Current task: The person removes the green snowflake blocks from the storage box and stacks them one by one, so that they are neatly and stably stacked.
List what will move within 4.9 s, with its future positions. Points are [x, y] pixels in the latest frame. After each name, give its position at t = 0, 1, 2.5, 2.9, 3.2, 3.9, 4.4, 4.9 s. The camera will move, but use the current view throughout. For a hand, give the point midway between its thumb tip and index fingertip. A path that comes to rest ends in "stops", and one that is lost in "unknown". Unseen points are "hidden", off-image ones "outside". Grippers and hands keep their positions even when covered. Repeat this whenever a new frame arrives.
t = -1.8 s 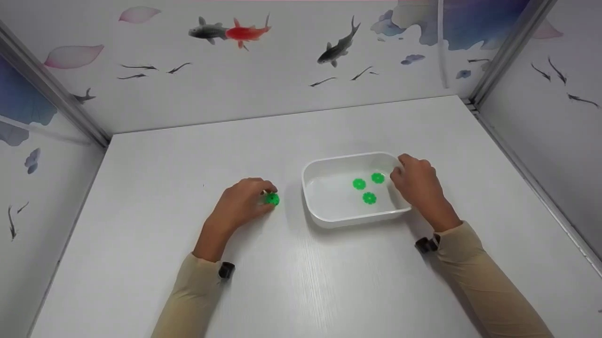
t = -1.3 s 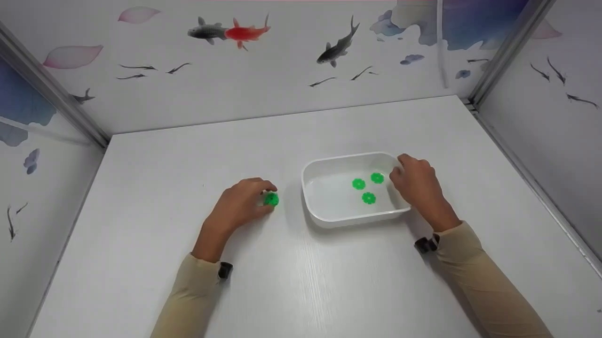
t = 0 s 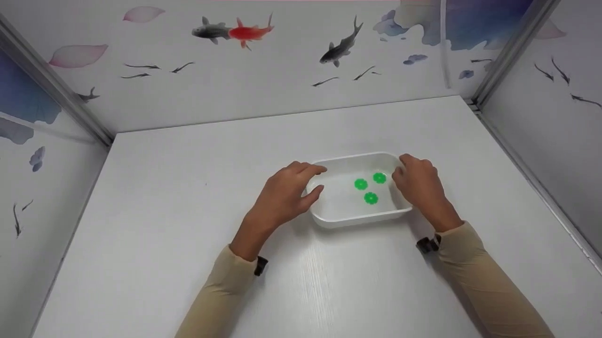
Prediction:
left hand: [327, 181] [368, 193] [375, 202] [376, 199] [377, 199] [377, 201] stops

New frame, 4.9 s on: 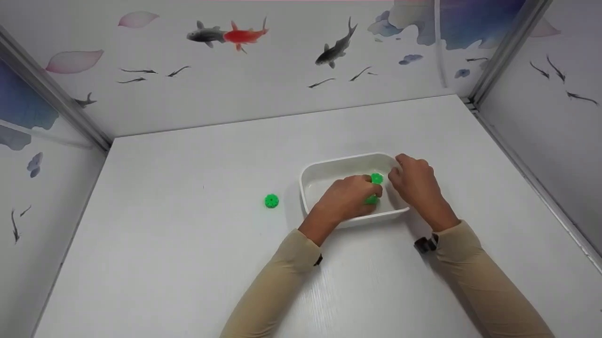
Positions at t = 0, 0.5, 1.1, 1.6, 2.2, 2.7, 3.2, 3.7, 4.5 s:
green snowflake block: [372, 199] [370, 196] [361, 193] [350, 187] [337, 186] [313, 188] [292, 189] [273, 194] [269, 196]
left hand: [379, 203] [378, 200] [370, 197] [359, 189] [346, 189] [321, 190] [300, 191] [282, 196] [277, 200]

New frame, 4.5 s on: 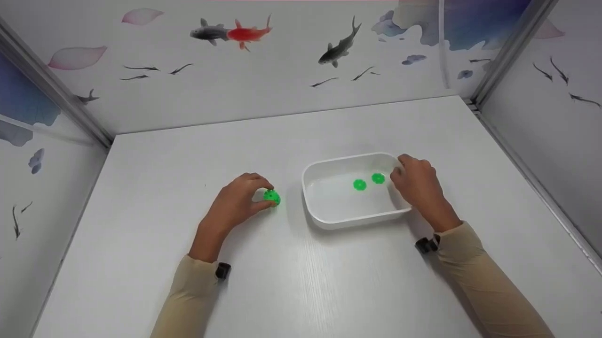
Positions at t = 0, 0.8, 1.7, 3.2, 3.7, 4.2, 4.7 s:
left hand: [279, 199] [280, 200] [281, 201] [329, 172] [349, 175] [366, 178] [375, 185]

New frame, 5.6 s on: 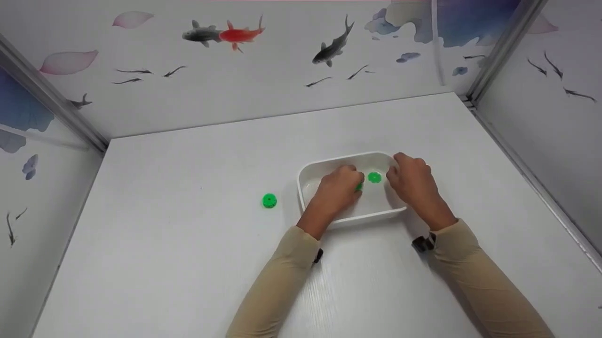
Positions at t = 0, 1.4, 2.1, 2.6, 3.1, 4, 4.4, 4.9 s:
green snowflake block: [358, 187] [360, 188] [361, 185] [349, 182] [329, 180] [280, 183] [269, 187] [266, 194]
left hand: [362, 189] [366, 188] [368, 185] [360, 182] [339, 182] [293, 185] [281, 190] [278, 196]

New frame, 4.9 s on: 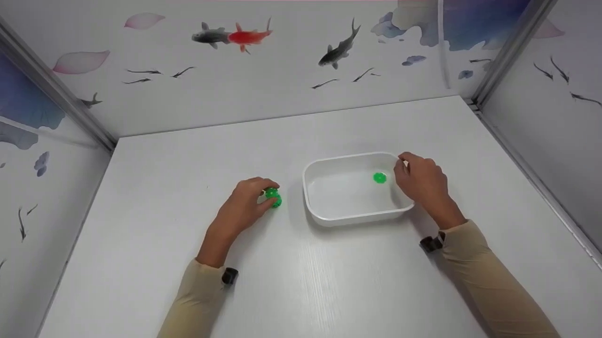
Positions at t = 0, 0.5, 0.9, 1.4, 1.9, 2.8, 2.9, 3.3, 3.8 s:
left hand: [283, 196] [285, 200] [286, 201] [286, 202] [288, 185] [303, 174] [309, 174] [331, 174] [355, 165]

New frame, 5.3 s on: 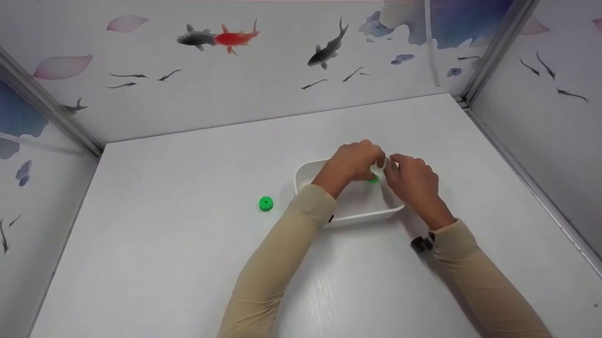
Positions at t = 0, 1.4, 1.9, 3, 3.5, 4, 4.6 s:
green snowflake block: [373, 178] [373, 179] [371, 180] [374, 174] [374, 167] [368, 168] [345, 176]
left hand: [381, 174] [373, 180] [376, 177] [377, 177] [381, 171] [375, 172] [352, 181]

